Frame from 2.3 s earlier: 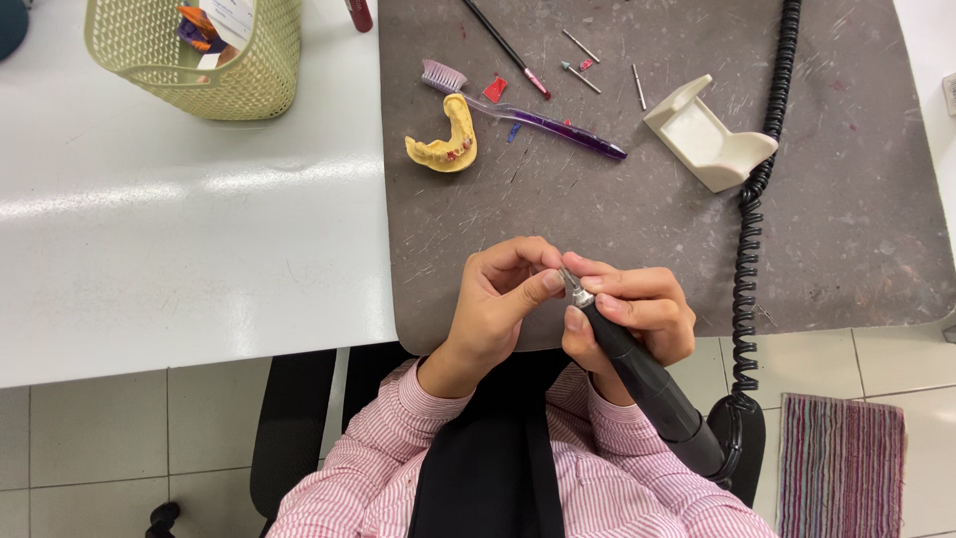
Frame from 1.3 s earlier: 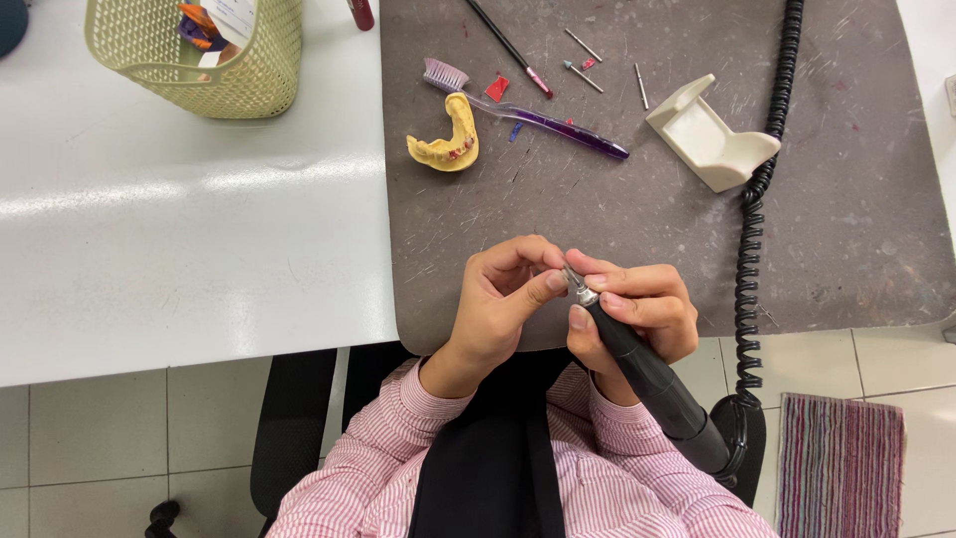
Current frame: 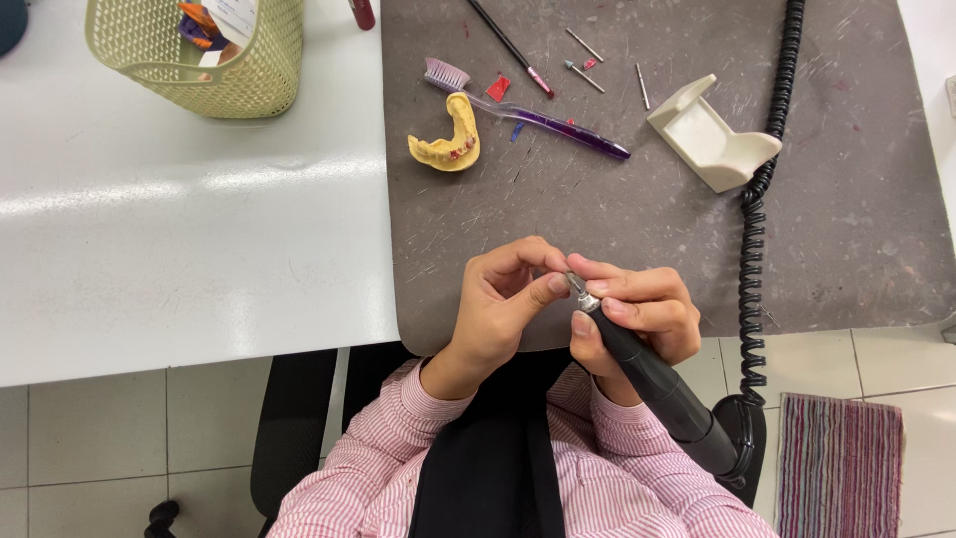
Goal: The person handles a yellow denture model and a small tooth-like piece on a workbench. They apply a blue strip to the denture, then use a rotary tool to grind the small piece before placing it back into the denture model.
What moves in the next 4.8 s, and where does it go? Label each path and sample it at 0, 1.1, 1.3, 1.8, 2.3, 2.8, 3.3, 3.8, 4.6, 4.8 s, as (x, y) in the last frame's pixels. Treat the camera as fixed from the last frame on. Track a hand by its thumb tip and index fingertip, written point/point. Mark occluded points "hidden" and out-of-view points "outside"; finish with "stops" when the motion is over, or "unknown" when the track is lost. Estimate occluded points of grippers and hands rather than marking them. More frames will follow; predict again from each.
black rotary handpiece: (653, 383) (664, 375) (689, 364) (712, 348) (711, 352) (710, 353) (702, 351) (701, 360) stops
left hand: (563, 282)/(565, 272) (565, 282)/(564, 269) (563, 284)/(564, 269) (443, 207)/(440, 206) (450, 138)/(444, 138) (420, 106)/(410, 105) (419, 97)/(414, 98) (472, 153)/(455, 148) (467, 146)/(461, 142) (487, 164)/(480, 162)
right hand: (577, 310)/(613, 303) (585, 298)/(616, 290) (615, 275)/(647, 270) (642, 269)/(663, 262) (638, 274)/(660, 267) (636, 277)/(659, 267) (633, 278)/(654, 269) stops

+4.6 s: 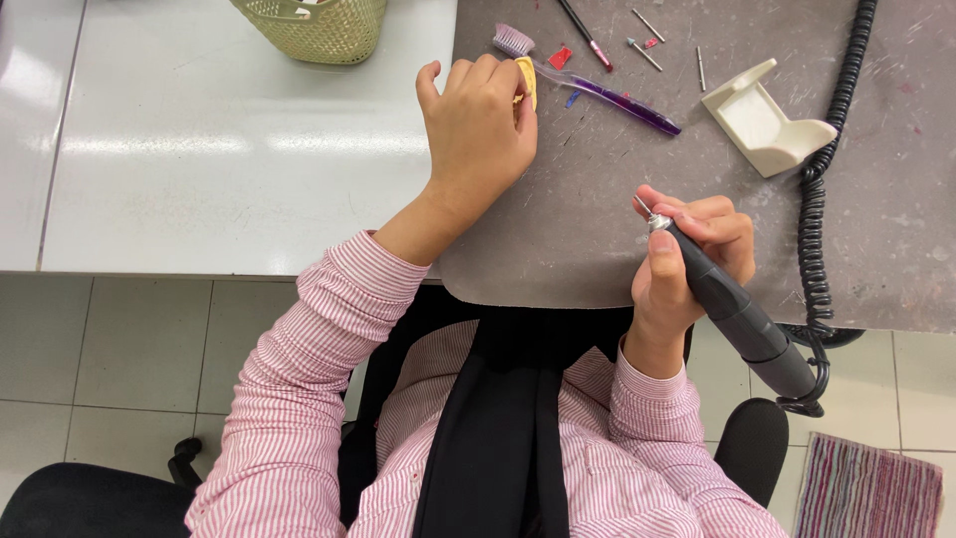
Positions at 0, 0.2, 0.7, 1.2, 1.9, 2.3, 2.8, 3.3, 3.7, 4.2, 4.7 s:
black rotary handpiece: (736, 312) (737, 311) (736, 306) (735, 304) (730, 304) (729, 304) (713, 311) (705, 316) (696, 322) (688, 329) (682, 332)
small tooth-like piece: hidden hidden (566, 183) (567, 182) (560, 171) (559, 169) (580, 189) (605, 214) (607, 218) (603, 241) (593, 247)
left hand: (524, 99)/(519, 93) (543, 112)/(537, 108) (558, 182)/(553, 179) (558, 185)/(563, 182) (534, 168)/(558, 168) (551, 174)/(557, 166) (578, 191)/(591, 171) (593, 218)/(600, 199) (597, 224)/(606, 208) (590, 243)/(597, 238) (588, 251)/(590, 242)
right hand: (662, 228)/(689, 224) (666, 228)/(690, 221) (662, 226)/(687, 218) (662, 225)/(686, 217) (663, 227)/(683, 218) (660, 226)/(683, 219) (641, 227)/(672, 222) (629, 252)/(661, 240) (628, 256)/(658, 249) (617, 270)/(656, 262) (602, 274)/(636, 265)

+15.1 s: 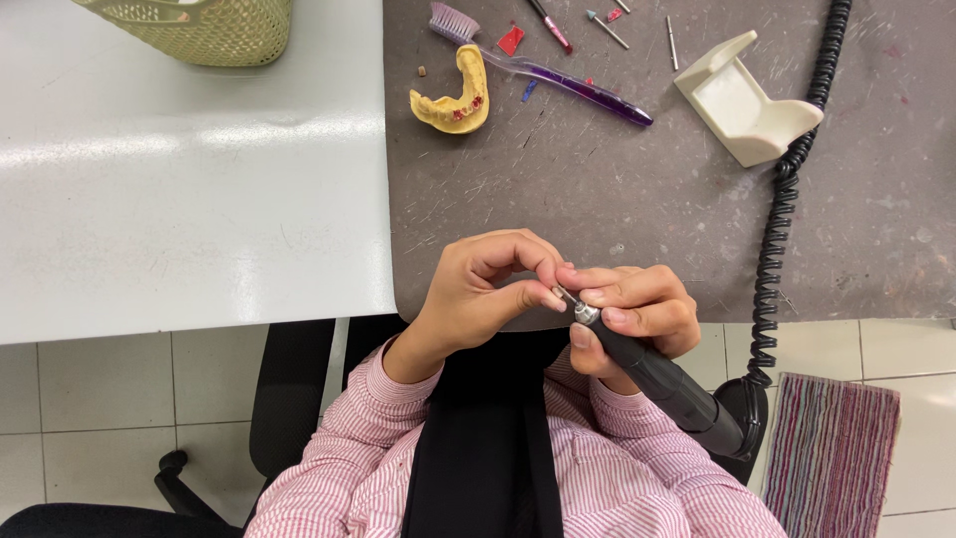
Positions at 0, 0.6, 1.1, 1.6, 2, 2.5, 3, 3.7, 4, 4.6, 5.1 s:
black rotary handpiece: (660, 381) (666, 377) (672, 376) (683, 362) (678, 366) (672, 368) stops
left hand: (554, 295)/(549, 287) (546, 293)/(536, 280) (549, 295)/(538, 279) (551, 292)/(539, 276) (548, 290)/(540, 276) (550, 288)/(544, 276) (553, 287)/(547, 278) (548, 286)/(545, 277) (552, 285)/(547, 272) stops

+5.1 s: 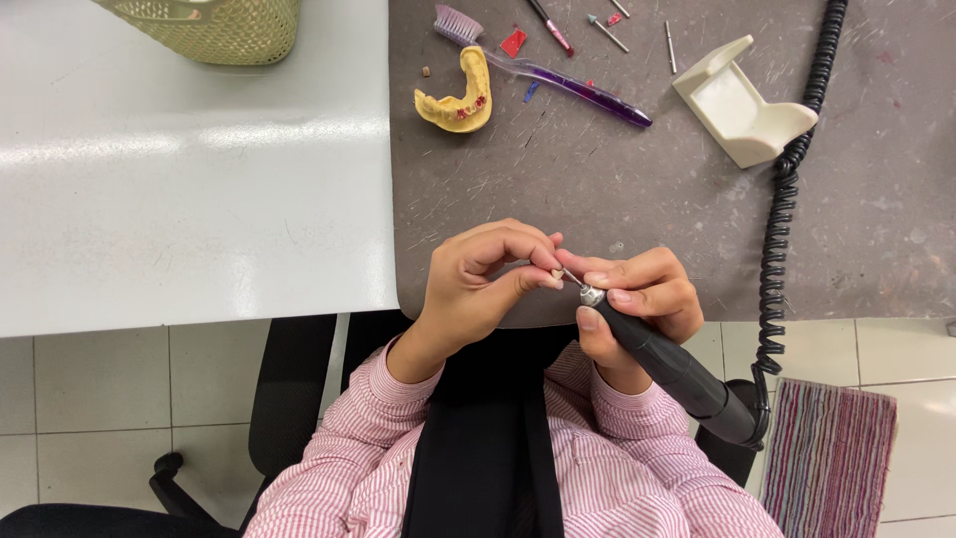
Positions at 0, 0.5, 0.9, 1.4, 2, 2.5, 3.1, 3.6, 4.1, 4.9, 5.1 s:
black rotary handpiece: (669, 366) (663, 368) (663, 368) (668, 366) (654, 372) (649, 374) (669, 356) (653, 368) (649, 369) (652, 363) (654, 363)

